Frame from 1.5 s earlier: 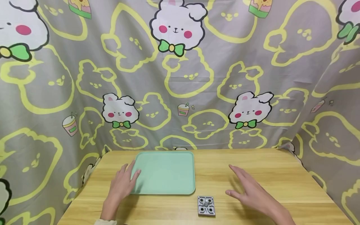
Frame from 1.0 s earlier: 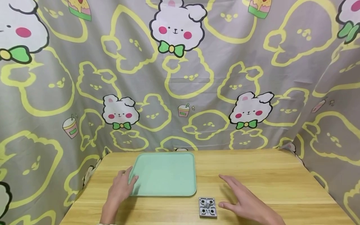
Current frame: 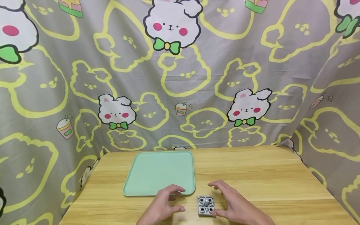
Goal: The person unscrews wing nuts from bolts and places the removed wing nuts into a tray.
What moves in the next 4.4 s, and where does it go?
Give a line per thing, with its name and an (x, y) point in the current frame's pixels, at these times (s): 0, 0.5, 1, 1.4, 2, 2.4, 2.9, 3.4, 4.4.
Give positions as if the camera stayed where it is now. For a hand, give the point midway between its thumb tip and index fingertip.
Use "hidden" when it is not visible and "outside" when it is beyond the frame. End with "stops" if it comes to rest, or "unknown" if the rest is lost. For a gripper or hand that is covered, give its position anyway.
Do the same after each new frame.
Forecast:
square metal plate with bolt: (206, 206) (206, 206) (206, 206) (205, 206) (199, 186) (199, 178) (198, 169) (198, 171) (199, 176)
metal wing nut: (206, 204) (206, 204) (206, 203) (207, 204) (203, 186) (204, 180) (203, 171) (203, 173) (203, 176)
left hand: (186, 202) (203, 210) (207, 210) (207, 208) (202, 186) (201, 179) (200, 173) (202, 177) (203, 182)
right hand: (210, 200) (208, 200) (210, 202) (210, 202) (203, 189) (201, 180) (202, 171) (200, 172) (201, 176)

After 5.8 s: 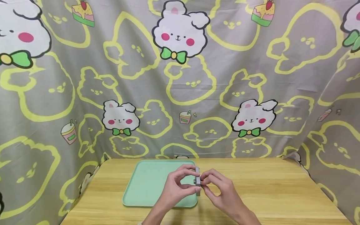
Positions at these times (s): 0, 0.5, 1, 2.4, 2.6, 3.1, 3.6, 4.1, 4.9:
left hand: (200, 182) (199, 184) (204, 188) (200, 185) (198, 184) (203, 188) (201, 185) (200, 184) (204, 189)
right hand: (201, 188) (204, 180) (203, 182) (201, 188) (205, 179) (202, 183) (202, 184) (202, 187) (203, 183)

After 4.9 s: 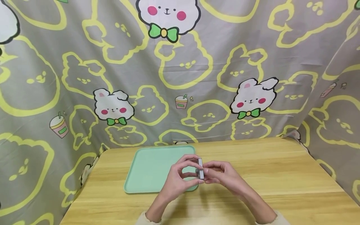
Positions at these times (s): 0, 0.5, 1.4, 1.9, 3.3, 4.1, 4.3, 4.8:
right hand: (203, 170) (202, 172) (200, 175) (204, 168) (201, 177) (204, 169) (204, 171) (203, 174)

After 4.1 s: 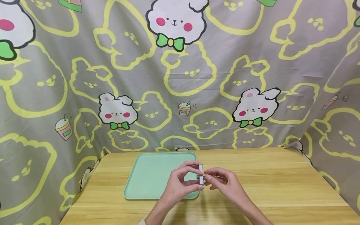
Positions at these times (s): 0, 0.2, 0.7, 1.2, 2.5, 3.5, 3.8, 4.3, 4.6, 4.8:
left hand: (203, 182) (204, 183) (205, 183) (205, 183) (208, 188) (204, 182) (203, 181) (203, 183) stops
right hand: (206, 176) (206, 178) (205, 181) (206, 184) (207, 181) (205, 187) (205, 187) (207, 177) stops

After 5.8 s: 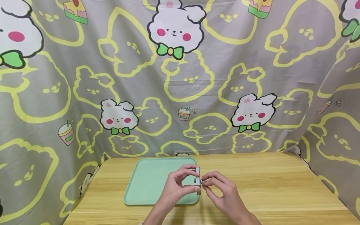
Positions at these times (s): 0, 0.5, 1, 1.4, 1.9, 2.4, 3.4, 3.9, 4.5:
right hand: (203, 189) (204, 185) (205, 180) (205, 183) (205, 183) (204, 185) (205, 179) (204, 182) (205, 183)

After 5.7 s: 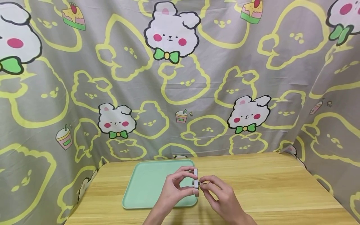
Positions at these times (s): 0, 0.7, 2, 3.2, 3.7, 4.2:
left hand: (198, 185) (199, 187) (200, 187) (198, 185) (203, 191) (202, 190)
right hand: (201, 191) (205, 179) (201, 186) (205, 179) (203, 185) (202, 186)

